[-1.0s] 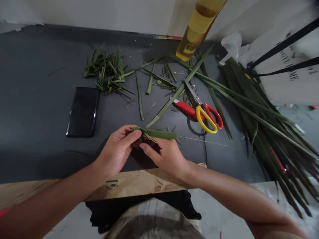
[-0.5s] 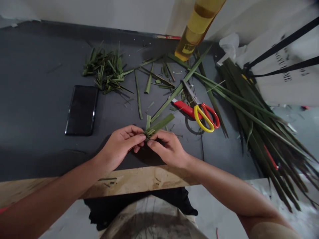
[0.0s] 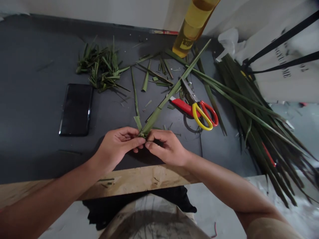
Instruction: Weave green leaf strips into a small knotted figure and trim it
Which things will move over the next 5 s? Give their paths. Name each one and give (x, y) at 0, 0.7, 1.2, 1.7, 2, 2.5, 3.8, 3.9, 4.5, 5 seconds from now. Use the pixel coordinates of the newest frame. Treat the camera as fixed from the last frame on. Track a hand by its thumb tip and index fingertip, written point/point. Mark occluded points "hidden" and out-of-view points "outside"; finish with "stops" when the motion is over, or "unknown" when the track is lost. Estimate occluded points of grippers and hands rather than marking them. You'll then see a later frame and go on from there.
woven green leaf figure: (147, 128) (137, 121) (123, 111) (123, 108) (113, 105) (113, 107) (116, 109) (117, 109) (118, 111) (118, 112)
scissors with red and yellow handles: (196, 102) (196, 102) (197, 102) (215, 103) (186, 142) (169, 146) (164, 141) (166, 142) (164, 143) (163, 144)
left hand: (146, 142)/(141, 137) (141, 134)/(134, 132) (130, 122)/(118, 120) (128, 120)/(119, 118) (127, 121)/(115, 120) (127, 119)/(118, 121) (127, 122)/(123, 122) (127, 122)/(122, 123) (128, 122)/(122, 123) (129, 124)/(123, 124)
right hand: (145, 144)/(152, 151) (148, 134)/(150, 143) (201, 117)/(193, 105) (206, 119)/(207, 103) (178, 152)/(177, 140) (159, 156)/(166, 141) (159, 151)/(163, 138) (160, 151)/(164, 138) (161, 150)/(162, 138) (161, 151)/(161, 139)

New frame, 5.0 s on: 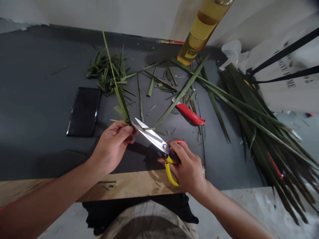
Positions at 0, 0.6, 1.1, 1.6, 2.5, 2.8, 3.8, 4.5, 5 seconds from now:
woven green leaf figure: (125, 116) (131, 117) (132, 118) (135, 121) (142, 127) (141, 129) (141, 127) (141, 126) (141, 124)
scissors with red and yellow handles: (167, 149) (201, 138) (190, 139) (187, 134) (185, 138) stops
left hand: (135, 127)/(129, 128) (139, 129)/(130, 128) (137, 128)/(131, 126) (137, 130)/(129, 129) (143, 136)/(138, 132) (143, 137)/(137, 133) (143, 137)/(134, 132) (143, 136)/(135, 133) (143, 134)/(134, 132)
right hand: (164, 156)/(165, 143) (184, 143)/(192, 129) (189, 155)/(186, 137) (186, 146)/(185, 132) (185, 148)/(183, 134) (186, 147)/(183, 135) (185, 147)/(182, 135) (185, 146)/(181, 136) (185, 146)/(179, 137)

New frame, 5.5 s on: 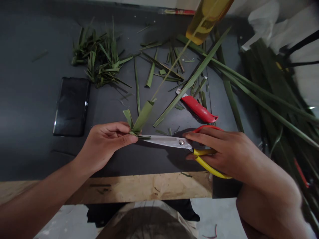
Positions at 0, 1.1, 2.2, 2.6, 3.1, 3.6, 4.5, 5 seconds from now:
woven green leaf figure: (138, 126) hidden (149, 144) (153, 150) (157, 146) (158, 144) (161, 145) (160, 147)
scissors with red and yellow handles: (185, 143) (189, 141) (222, 120) stops
right hand: (188, 148)/(182, 138) (193, 146)/(187, 134) (147, 175)/(142, 135) (136, 167)/(144, 154) (139, 156)/(148, 146) (145, 150)/(152, 144) (147, 150)/(151, 144) (145, 156)/(151, 145)

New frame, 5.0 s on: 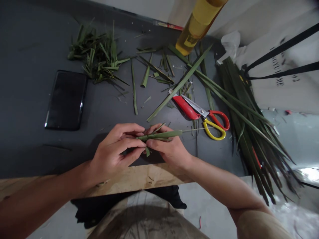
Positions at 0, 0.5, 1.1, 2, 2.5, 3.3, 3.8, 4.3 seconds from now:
woven green leaf figure: (157, 136) (158, 138) (158, 140) stops
left hand: (141, 146)/(147, 148) (143, 142)/(144, 142) (142, 143)/(142, 145) (143, 142)/(142, 146) (145, 143)/(143, 146) (146, 145)/(143, 145) (146, 144)/(143, 144) (142, 143)/(140, 139)
right hand: (145, 143)/(148, 136) (147, 142)/(152, 137) (147, 143)/(151, 139) (148, 143)/(152, 138) (148, 143)/(151, 138) (149, 144)/(153, 141) (146, 148)/(151, 141) (147, 143)/(155, 141)

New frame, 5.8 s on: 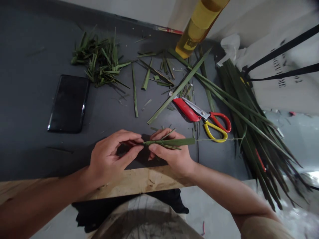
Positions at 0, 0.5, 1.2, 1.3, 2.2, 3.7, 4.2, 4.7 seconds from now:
left hand: (139, 146)/(143, 141) (140, 148)/(145, 153) (138, 152)/(139, 156) (138, 152)/(139, 155) (140, 144)/(142, 146) (139, 144)/(142, 148) (145, 146)/(141, 142) (141, 142)/(138, 142)
right hand: (148, 146)/(155, 144) (149, 151)/(152, 148) (147, 156)/(151, 151) (147, 155)/(151, 150) (146, 149)/(152, 144) (146, 146)/(152, 143) (148, 147)/(153, 142) (144, 146)/(149, 141)

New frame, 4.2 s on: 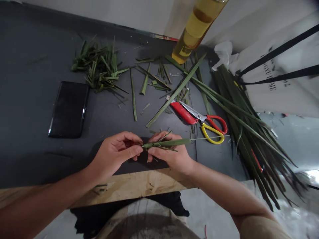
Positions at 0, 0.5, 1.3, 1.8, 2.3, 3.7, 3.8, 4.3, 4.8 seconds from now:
woven green leaf figure: (160, 144) (157, 145) (138, 121) (140, 122) (140, 124) (152, 142) (153, 144) (154, 153) (155, 150)
left hand: (144, 150)/(141, 146) (140, 146)/(138, 145) (121, 122)/(113, 122) (123, 122)/(116, 123) (123, 125)/(115, 124) (137, 139)/(130, 138) (138, 140)/(131, 139) (140, 144)/(133, 142) (137, 143)/(134, 143)
right hand: (147, 150)/(152, 146) (143, 150)/(149, 144) (180, 116)/(176, 116) (176, 117)/(171, 117) (171, 122)/(168, 121) (144, 150)/(146, 152) (147, 149)/(145, 154) (148, 149)/(147, 153) (150, 142)/(150, 139)

